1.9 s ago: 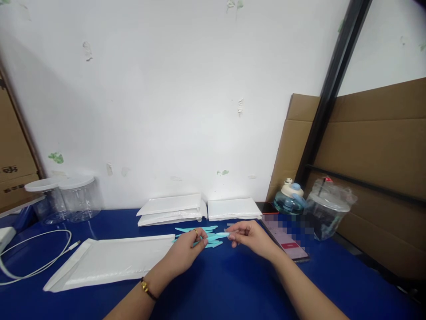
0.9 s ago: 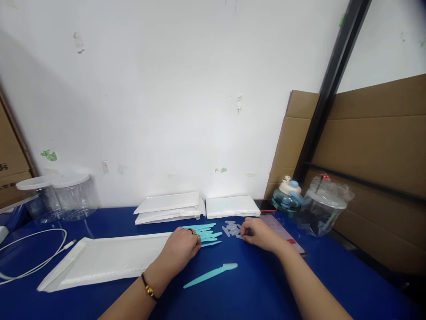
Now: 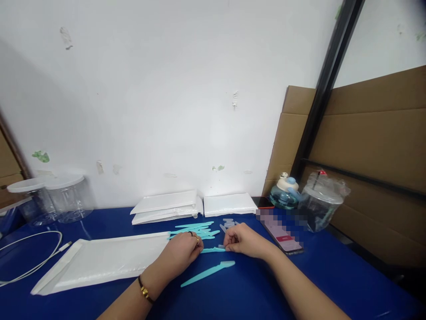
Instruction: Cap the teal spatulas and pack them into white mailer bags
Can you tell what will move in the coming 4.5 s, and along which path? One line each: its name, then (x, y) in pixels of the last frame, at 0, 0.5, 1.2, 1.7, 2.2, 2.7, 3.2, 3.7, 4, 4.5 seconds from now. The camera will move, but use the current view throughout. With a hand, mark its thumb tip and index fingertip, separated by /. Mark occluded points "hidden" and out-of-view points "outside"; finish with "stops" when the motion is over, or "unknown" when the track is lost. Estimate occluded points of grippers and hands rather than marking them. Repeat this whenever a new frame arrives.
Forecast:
teal spatula: (208, 251) (210, 254) (210, 260) stops
teal spatula: hidden hidden (200, 239) (199, 240) (200, 244) (202, 244) (206, 251) (204, 250) (204, 250) hidden
teal spatula: hidden hidden hidden hidden hidden hidden hidden (202, 239) (206, 240) (207, 247)
clear plastic cap: (222, 247) (223, 253) (228, 256) stops
clear plastic cap: hidden hidden (223, 231) (221, 239) (220, 242) (219, 242) (219, 247) (219, 247) (219, 247) hidden
clear plastic cap: hidden hidden hidden hidden hidden hidden hidden (233, 235) (230, 239) (222, 246)
left hand: (198, 247)/(199, 256) (201, 250)/(204, 257) (194, 242)/(197, 240) (193, 243)/(194, 242) (194, 245)/(193, 247) (195, 245)/(194, 247) (201, 247)/(201, 244) (198, 236)/(197, 242) (199, 239)/(200, 245) (202, 244)/(202, 250)
right hand: (228, 250)/(227, 249) (226, 256)/(226, 255) (227, 230)/(226, 232) (227, 238)/(227, 242) (226, 241)/(226, 245) (226, 240)/(226, 243) (229, 236)/(228, 240) (238, 235)/(237, 236) (234, 241)/(233, 241) (226, 245)/(225, 246)

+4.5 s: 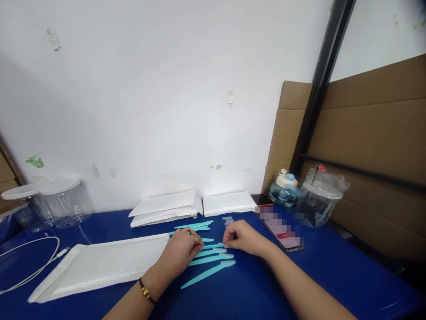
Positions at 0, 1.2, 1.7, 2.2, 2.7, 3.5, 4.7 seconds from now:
teal spatula: (206, 240) (205, 242) (202, 249) (202, 249) (202, 249) hidden hidden
teal spatula: hidden hidden hidden (195, 234) (202, 234) (202, 247) hidden
teal spatula: hidden hidden hidden hidden hidden (194, 233) (204, 245)
clear plastic cap: hidden hidden hidden (231, 231) (220, 228) (218, 242) hidden
left hand: (201, 244)/(202, 251) (200, 245)/(199, 246) (189, 235)/(193, 228) (188, 236)/(188, 234) (196, 236)/(195, 236) (190, 239)/(188, 237) (196, 238)/(197, 236)
right hand: (226, 245)/(225, 245) (223, 242)/(221, 243) (239, 225)/(230, 224) (237, 231)/(235, 231) (226, 229)/(226, 231) (233, 223)/(229, 223) (227, 231)/(225, 231)

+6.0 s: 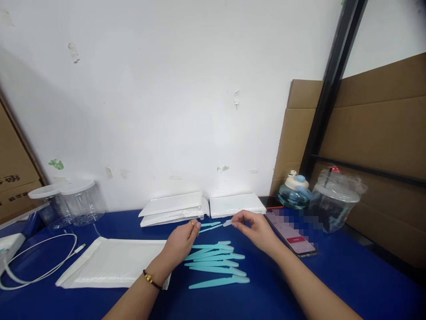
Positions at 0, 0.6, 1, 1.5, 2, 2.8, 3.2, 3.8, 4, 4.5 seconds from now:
teal spatula: (206, 229) (209, 235) (210, 245) hidden hidden hidden hidden hidden hidden hidden
teal spatula: (204, 225) (204, 225) (204, 225) (203, 234) (210, 232) (212, 230) (212, 236) hidden hidden hidden
clear plastic cap: (228, 223) (220, 233) (224, 242) hidden hidden hidden hidden hidden hidden hidden
clear plastic cap: hidden hidden hidden (245, 228) (229, 225) (231, 221) (225, 233) hidden hidden hidden
bunch of teal spatulas: hidden hidden hidden hidden hidden hidden hidden (219, 260) (223, 263) (226, 275)
left hand: (200, 223)/(196, 236) (206, 228)/(203, 238) (199, 233)/(204, 228) (195, 235)/(200, 238) (198, 235)/(205, 236) (202, 233)/(207, 234) (205, 235)/(211, 239) (216, 271)/(215, 255) (220, 277)/(217, 262) (223, 287)/(219, 273)
right hand: (235, 223)/(234, 224) (227, 233)/(226, 234) (242, 223)/(237, 222) (247, 230)/(246, 229) (232, 224)/(234, 223) (235, 220)/(236, 220) (227, 234)/(230, 235) (227, 270)/(217, 257) (231, 264)/(221, 258) (237, 286)/(226, 264)

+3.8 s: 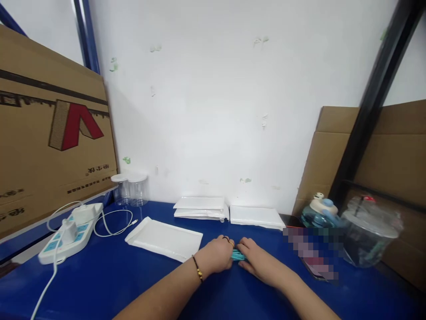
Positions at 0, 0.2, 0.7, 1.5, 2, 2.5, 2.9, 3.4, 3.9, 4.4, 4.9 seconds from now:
bunch of teal spatulas: (236, 255) (239, 259) (243, 266) (265, 319) (305, 271) (288, 268) (304, 216) (279, 197) (271, 200) (256, 202) (255, 202)
white bubble mailer: (165, 238) (165, 238) (165, 238) (165, 238) (165, 238) (173, 244) (213, 227) (245, 245) (245, 252) (235, 253) (239, 258)
left hand: (234, 262)/(233, 250) (236, 269)/(234, 257) (239, 274)/(236, 263) outside (203, 258)/(195, 236) (153, 238)/(146, 236) (208, 212)/(209, 210) (247, 238)/(249, 237) (249, 240)/(248, 219) (243, 246)/(242, 232) (244, 249)/(244, 235)
right hand: (243, 264)/(235, 253) (246, 261)/(238, 255) (251, 275)/(243, 257) outside/(237, 283) (296, 243)/(300, 253) (271, 251)/(273, 250) (290, 182)/(284, 187) (275, 170)/(271, 175) (257, 185)/(246, 201) (241, 207)/(233, 200) (243, 214)/(242, 214)

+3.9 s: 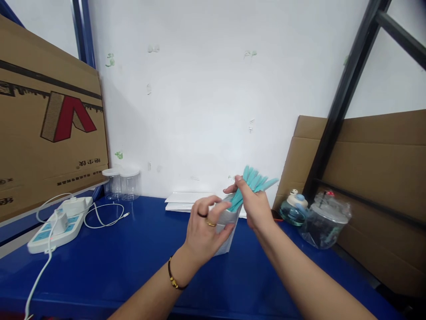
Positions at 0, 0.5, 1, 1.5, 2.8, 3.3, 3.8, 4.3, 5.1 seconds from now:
bunch of teal spatulas: (248, 188) (236, 191) (236, 191) hidden hidden hidden hidden hidden hidden
white bubble mailer: (225, 228) (218, 233) (222, 236) (223, 240) (238, 206) (241, 204) stops
white bubble mailer: (188, 197) (188, 197) (188, 197) (188, 197) (188, 197) (189, 197) (194, 200) (210, 231) (202, 224)
left hand: (229, 221)/(229, 203) (225, 228)/(225, 219) (225, 230)/(227, 221) (227, 235)/(229, 222) (217, 221)/(220, 229) unknown
right hand: (237, 177)/(229, 190) (223, 194)/(218, 190) (225, 201)/(225, 202) (229, 200)/(225, 200) (253, 198)/(252, 199) (207, 202)/(206, 195) (219, 203)/(214, 200) (236, 241)/(223, 240) (249, 228)/(237, 223)

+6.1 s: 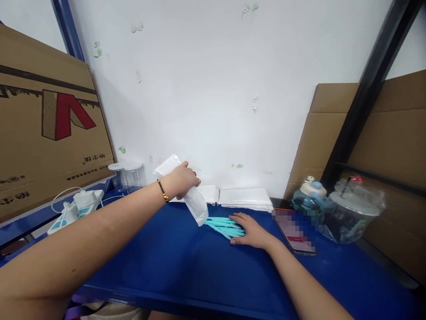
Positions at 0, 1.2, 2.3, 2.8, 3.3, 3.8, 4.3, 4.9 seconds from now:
white bubble mailer: (186, 189) (142, 215) stops
bunch of teal spatulas: (226, 228) (217, 228) stops
teal spatula: hidden hidden hidden (215, 222) (210, 210) (212, 209) (212, 209) hidden
teal spatula: hidden hidden hidden hidden hidden hidden (218, 226) (213, 214)
left hand: (180, 195)/(194, 190) (208, 218)/(209, 216) (211, 220)/(208, 222) (212, 222)/(210, 223) (207, 212)/(206, 211) (210, 218)/(209, 221) (214, 223)/(211, 221) (208, 215)/(205, 218)
right hand: (233, 244)/(229, 217) (238, 218)/(235, 219) (233, 221)/(232, 222) (225, 223)/(226, 224) (240, 217)/(240, 217) (235, 222)/(237, 223) (228, 228)/(231, 227) (234, 218)/(238, 219)

